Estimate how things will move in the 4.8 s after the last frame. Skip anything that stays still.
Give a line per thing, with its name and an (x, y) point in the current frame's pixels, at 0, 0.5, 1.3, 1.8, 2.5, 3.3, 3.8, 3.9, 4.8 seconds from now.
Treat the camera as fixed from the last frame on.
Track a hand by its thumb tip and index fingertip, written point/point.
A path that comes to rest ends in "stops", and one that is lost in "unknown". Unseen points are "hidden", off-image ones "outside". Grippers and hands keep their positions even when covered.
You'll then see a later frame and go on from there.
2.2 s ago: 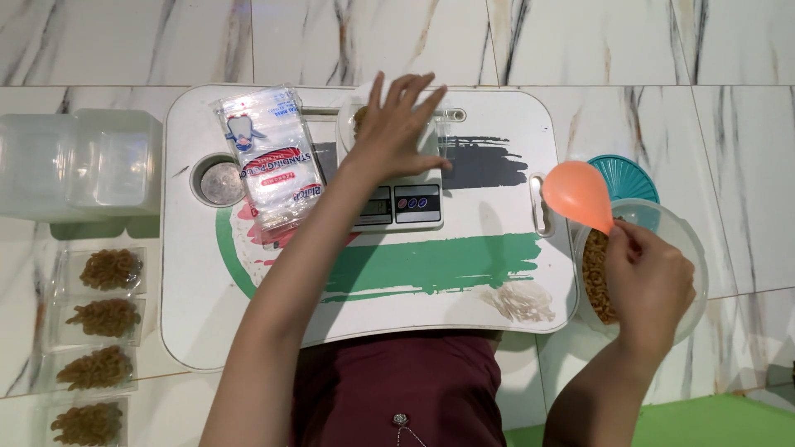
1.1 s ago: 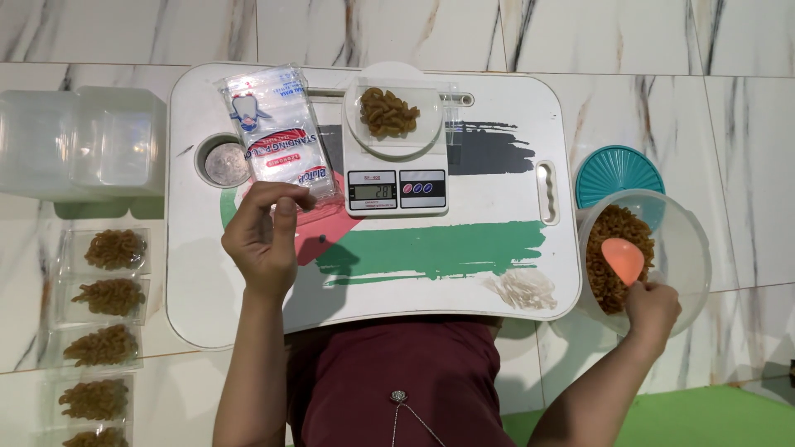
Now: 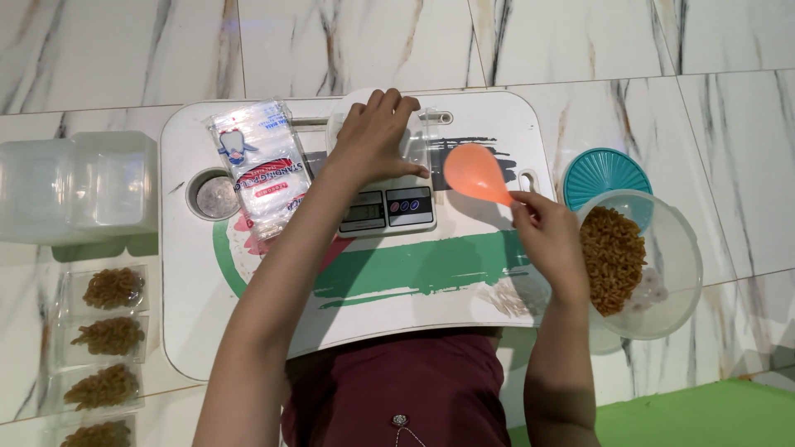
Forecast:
orange plastic scoop: (476, 173) (444, 174) (445, 176) (448, 176) (477, 165) (505, 178) (504, 175) (503, 175) (495, 175)
clear pouch of macaroni: (388, 132) (373, 141) (377, 149) (388, 161) (407, 120) (380, 126) stops
left hand: (417, 175)/(414, 108) (407, 194)/(419, 134) (406, 192)/(421, 137) (410, 199)/(424, 139) (438, 156)/(424, 74) (428, 145)/(396, 80) (166, 193)/(176, 179) (165, 199)/(175, 186) (422, 178)/(412, 80)
right hand: (517, 206)/(512, 197) (488, 202)/(481, 197) (486, 203)/(479, 199) (490, 203)/(483, 199) (520, 202)/(513, 191) (543, 216)/(539, 207) (546, 213)/(538, 205) (545, 212)/(537, 204) (534, 211)/(528, 200)

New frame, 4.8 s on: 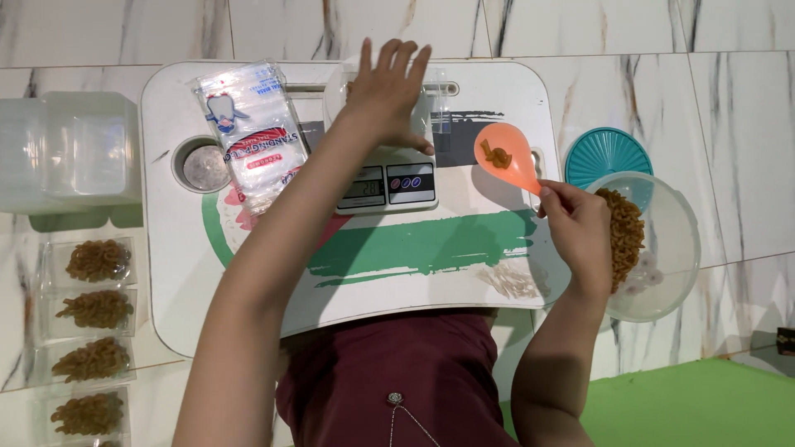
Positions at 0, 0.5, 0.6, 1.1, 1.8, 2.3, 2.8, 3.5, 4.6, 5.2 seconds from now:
orange plastic scoop: (506, 155) (489, 153) (478, 153) (468, 160) (480, 159) (500, 162) (518, 172) (479, 196) (494, 89) (491, 81)
clear pouch of macaroni: (388, 102) (415, 105) (407, 106) (408, 124) (417, 95) (390, 101) (383, 102) (383, 102) (411, 88) (410, 87)
left hand: (427, 155)/(421, 45) (431, 138)/(441, 78) (434, 146)/(447, 92) (437, 157)/(437, 121) (443, 130)/(443, 49) (425, 140)/(423, 56) (359, 323)/(374, 293) (444, 233)/(446, 223) (440, 120)/(444, 25) (438, 119)/(441, 24)
right hand: (546, 196)/(539, 184) (530, 193)/(526, 181) (520, 190)/(517, 180) (507, 194)/(502, 185) (522, 195)/(516, 184) (540, 199)/(533, 188) (562, 210)/(552, 202) (528, 229)/(518, 221) (550, 121)/(541, 114) (549, 109)/(541, 102)

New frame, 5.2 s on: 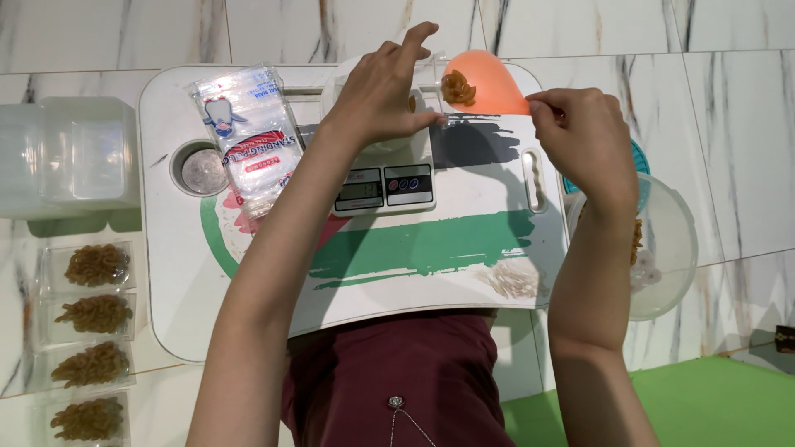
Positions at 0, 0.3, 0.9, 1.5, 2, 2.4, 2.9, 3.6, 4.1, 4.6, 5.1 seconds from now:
orange plastic scoop: (483, 84) (488, 82) (484, 105) (488, 109) (491, 109) (500, 111) (519, 105) (520, 103) (520, 104) (517, 104) (514, 65)
clear pouch of macaroni: (402, 92) (404, 92) (380, 101) (381, 105) (381, 105) (377, 107) (388, 66) (365, 67) (371, 78) (379, 75) (384, 67)
left hand: (432, 122)/(432, 28) (436, 128)/(434, 28) (428, 140)/(432, 50) (434, 111)/(412, 28) (337, 86)/(317, 55) (425, 151)/(434, 53) (427, 76)/outside (382, 113)/(346, 42) (392, 126)/(344, 34) (405, 127)/(349, 26) (441, 92)/outside
right hand: (542, 111)/(534, 105) (547, 109)/(539, 104) (533, 130)/(527, 126) (535, 136)/(528, 130) (541, 136)/(532, 130) (550, 139)/(542, 134) (570, 137)/(562, 131) (572, 137)/(563, 132) (574, 137)/(564, 130) (573, 136)/(564, 131) (580, 99)/(570, 85)

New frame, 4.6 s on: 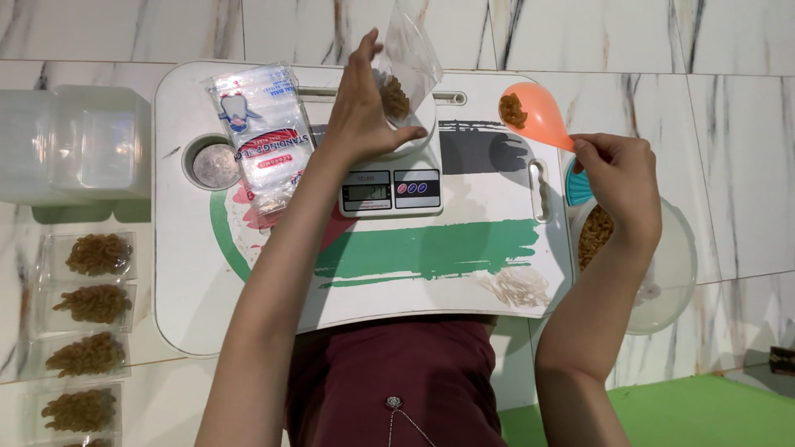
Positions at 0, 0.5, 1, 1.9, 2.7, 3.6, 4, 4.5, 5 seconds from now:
orange plastic scoop: (534, 114) (536, 76) (521, 32) (634, 210) (625, 248) stops
clear pouch of macaroni: (401, 79) (411, 71) (412, 72) (407, 80) (407, 80) (411, 180) (410, 163) (413, 156) (413, 154)
left hand: (420, 132)/(374, 32) (459, 99)/outside (461, 101)/outside (371, 55)/(341, 9) (312, 137)/(312, 120) (397, 212)/(396, 184) (375, 165)/(373, 150) (381, 171)/(386, 158) (371, 166)/(369, 159)
right hand: (584, 149)/(575, 143) (595, 113)/(584, 100) (598, 61)/(582, 45) (647, 247)/(642, 246) (434, 104)/(473, 63) (479, 132)/(463, 125) (483, 128)/(473, 121) (495, 128)/(485, 119) (489, 130)/(482, 122)

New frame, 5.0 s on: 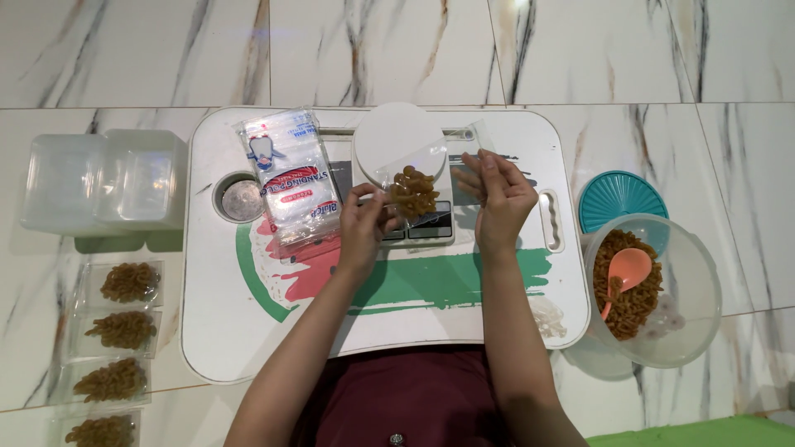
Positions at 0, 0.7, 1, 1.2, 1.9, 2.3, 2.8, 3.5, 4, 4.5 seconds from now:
clear pouch of macaroni: (420, 184) (415, 190) (417, 197) (418, 197) (432, 207) (439, 228) (436, 244) (403, 184) (286, 201) outside
left hand: (382, 195)/(380, 189) (393, 196)/(375, 179) (406, 205)/(400, 198) (403, 205)/(400, 199) (398, 205)/(407, 221) (418, 234)/(420, 229) (432, 255)/(432, 241) (409, 206)/(403, 203) (296, 208)/(282, 198) outside
right hand: (490, 160)/(484, 153) (476, 163)/(468, 155) (476, 164)/(469, 156) (477, 165)/(466, 158) (482, 166)/(474, 167) (472, 178)/(465, 183) (463, 186)/(456, 182) (404, 199)/(410, 207) (426, 189)/(396, 196) (415, 194)/(382, 215)

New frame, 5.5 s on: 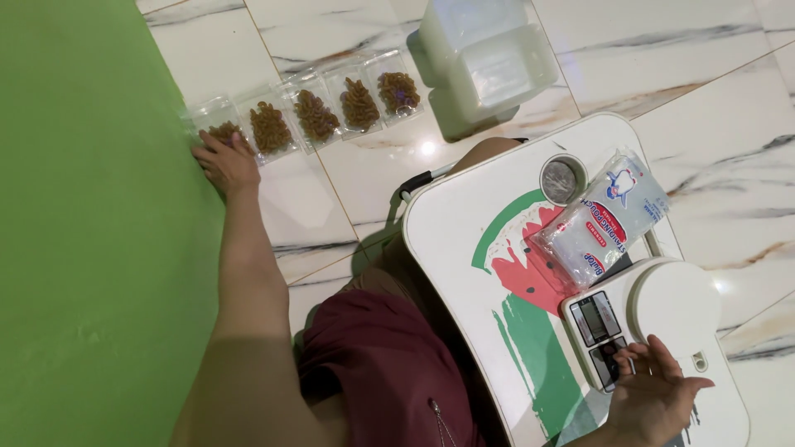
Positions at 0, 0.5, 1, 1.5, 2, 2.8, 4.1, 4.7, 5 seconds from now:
printed pack of plastic pouches: (604, 221) (604, 221) (604, 221) (604, 221) (603, 196) (598, 194) (591, 194) (588, 191) (593, 184)
left hand: (235, 133)/(200, 131) (251, 142)/(215, 128) (250, 146)/(209, 131) (384, 84)/(360, 44) (550, 234)/(566, 224) (553, 226)/(565, 222) (569, 215)/(565, 215) (561, 205)/(554, 206) (552, 201)/(553, 206)
right hand: (712, 380)/(651, 339) (717, 383)/(656, 340) (716, 384)/(655, 340) (635, 321)/(625, 307) (574, 246)/(578, 241) (580, 247)/(589, 233) (584, 244)/(587, 241) (591, 236)/(590, 238) (594, 235)/(591, 240)

